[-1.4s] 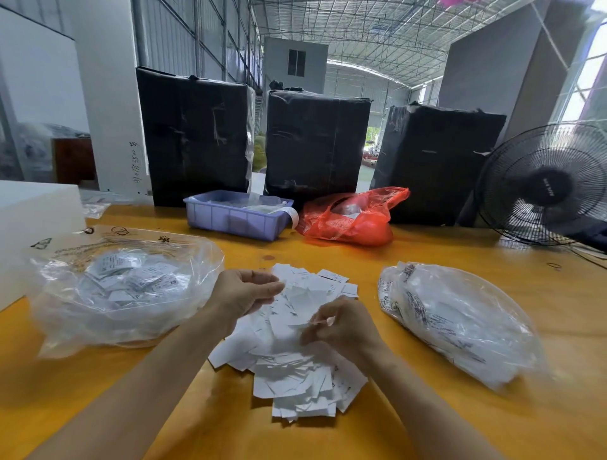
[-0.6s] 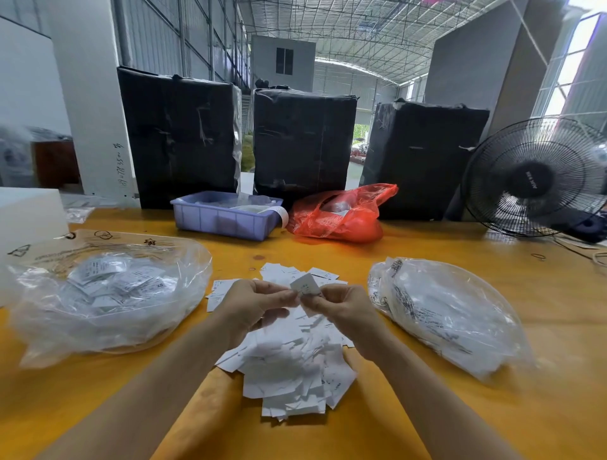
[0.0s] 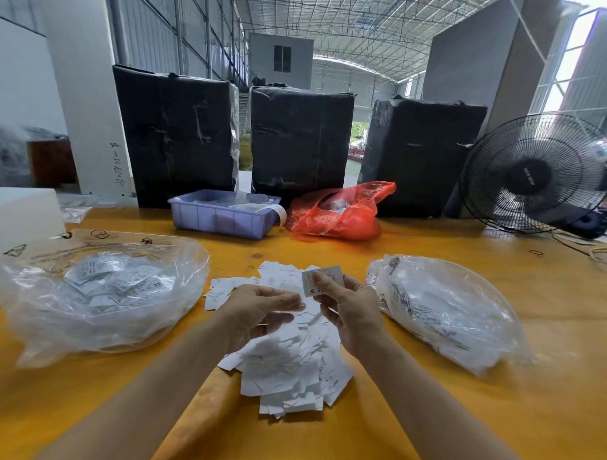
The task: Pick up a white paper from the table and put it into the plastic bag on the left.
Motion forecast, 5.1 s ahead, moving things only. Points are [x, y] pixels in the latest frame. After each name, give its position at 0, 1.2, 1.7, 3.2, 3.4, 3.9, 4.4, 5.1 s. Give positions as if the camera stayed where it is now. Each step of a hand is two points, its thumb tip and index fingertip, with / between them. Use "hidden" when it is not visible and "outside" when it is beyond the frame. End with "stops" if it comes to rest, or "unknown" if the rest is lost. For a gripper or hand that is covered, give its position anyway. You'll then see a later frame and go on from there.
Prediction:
white paper label: [322, 281] [300, 302] [304, 309] [299, 298] [295, 303] [292, 309] [289, 319] [177, 245]
small clear plastic sleeve: [287, 305] [294, 305] [299, 311] [296, 301] [293, 305] [292, 309] [289, 317] [177, 245]
left hand: [301, 298]/[302, 300] [293, 293]/[296, 306] [291, 309]/[296, 314] [298, 282]/[304, 290] [304, 279]/[309, 286] [304, 278]/[309, 288] [293, 291]/[291, 294] [164, 246]/[161, 243]
right hand: [312, 275]/[317, 276] [309, 296]/[302, 291] [310, 298]/[307, 294] [309, 292]/[309, 288] [305, 298]/[303, 296] [292, 303]/[288, 296] [300, 303]/[300, 300] [438, 291]/[436, 292]

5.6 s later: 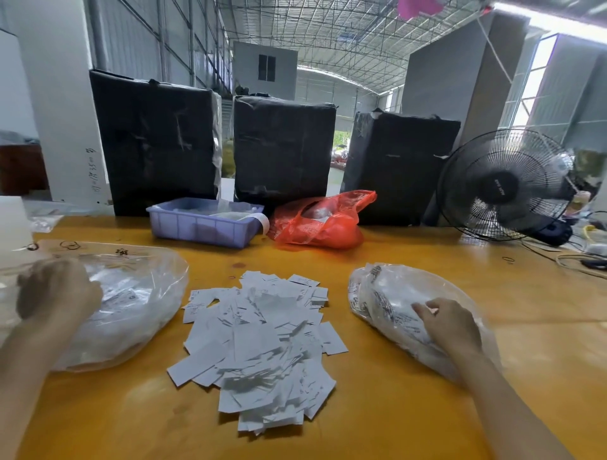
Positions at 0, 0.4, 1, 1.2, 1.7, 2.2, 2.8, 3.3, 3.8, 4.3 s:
small clear plastic sleeve: hidden hidden [299, 296] [293, 309] hidden hidden hidden [271, 322] hidden hidden
left hand: [98, 285]/[82, 279] [147, 272]/[131, 260] [315, 327]/[303, 273] [292, 290]/[289, 283] [270, 306]/[266, 295] [264, 279]/[274, 304] [285, 307]/[276, 290] [282, 295]/[283, 295] [242, 279]/[236, 272] [248, 281]/[233, 265]
right hand: [414, 304]/[421, 310] [432, 299]/[430, 304] [307, 296]/[311, 310] [296, 308]/[304, 323] [326, 283]/[331, 296] [418, 293]/[430, 286] [288, 319]/[288, 321] [269, 337]/[273, 334] [232, 319]/[242, 304] [250, 300]/[248, 303]

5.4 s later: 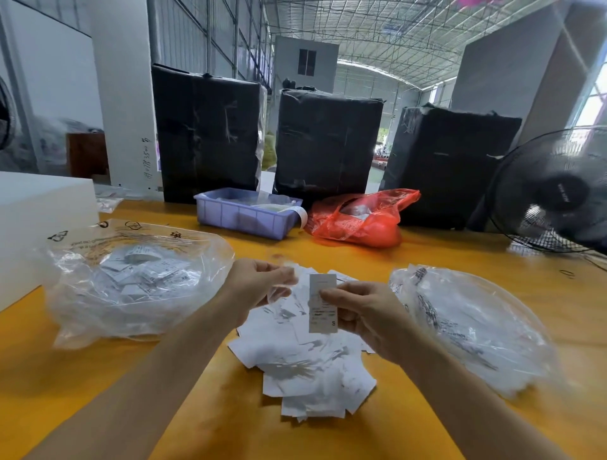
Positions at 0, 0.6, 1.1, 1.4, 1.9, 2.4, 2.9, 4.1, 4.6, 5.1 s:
white paper label: [322, 303] [374, 277] [367, 286] [362, 289] [369, 286] [355, 308] [345, 320] [331, 299] [229, 263] hidden
small clear plastic sleeve: [278, 289] [319, 325] [318, 325] [319, 326] [318, 328] [323, 318] [341, 323] [331, 299] [229, 263] hidden
left hand: [293, 268]/[292, 276] [345, 313]/[342, 318] [342, 312]/[340, 317] [339, 304]/[341, 318] [338, 304]/[342, 322] [332, 299]/[340, 315] [347, 301]/[353, 326] [341, 289]/[336, 294] [232, 258]/[229, 259] [130, 261]/[127, 272]
right hand: [321, 296]/[317, 301] [363, 285]/[366, 277] [358, 290]/[368, 288] [355, 295]/[364, 291] [359, 291]/[365, 286] [345, 317]/[350, 305] [355, 300]/[343, 314] [350, 284]/[347, 287] [351, 309]/[349, 300] unknown

